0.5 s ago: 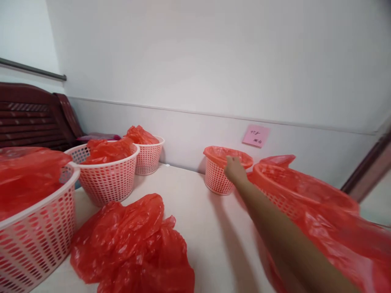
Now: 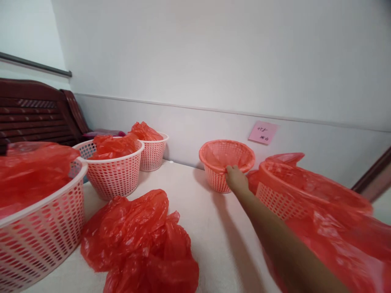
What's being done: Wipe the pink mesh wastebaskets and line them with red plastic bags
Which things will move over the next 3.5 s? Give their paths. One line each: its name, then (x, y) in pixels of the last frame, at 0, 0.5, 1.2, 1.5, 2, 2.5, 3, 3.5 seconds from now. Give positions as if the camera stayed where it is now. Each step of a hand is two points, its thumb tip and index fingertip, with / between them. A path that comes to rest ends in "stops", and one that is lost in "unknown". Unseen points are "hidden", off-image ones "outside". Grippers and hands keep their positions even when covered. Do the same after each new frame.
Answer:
small pink mesh wastebasket: (225, 168) (229, 214) hidden hidden hidden hidden hidden hidden
thin red plastic liner bag: (227, 155) (235, 185) hidden hidden outside hidden hidden hidden
right hand: (228, 172)/(227, 172) (252, 213)/(247, 209) unknown

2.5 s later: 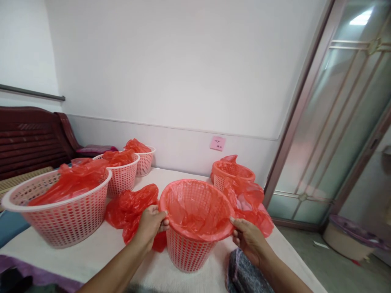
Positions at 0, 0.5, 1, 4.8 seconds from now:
small pink mesh wastebasket: (194, 228) (195, 228) (195, 229) (205, 215)
thin red plastic liner bag: (197, 209) (198, 210) (198, 209) (146, 218)
left hand: (168, 210)/(164, 210) (169, 221)/(179, 218) (174, 216)/(174, 219) unknown
right hand: (228, 217)/(235, 224) (229, 216)/(236, 226) (230, 209)/(233, 208) (144, 219)/(148, 215)

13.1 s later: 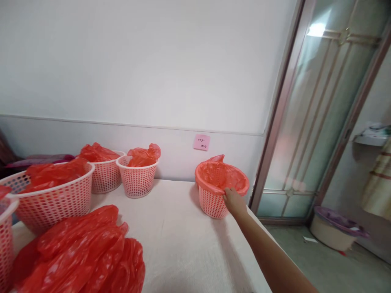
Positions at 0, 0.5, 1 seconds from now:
medium pink mesh wastebasket: (219, 191) (196, 271) outside
red plastic liner bag: (222, 177) (201, 235) (197, 286)
right hand: (226, 193)/(225, 195) outside outside

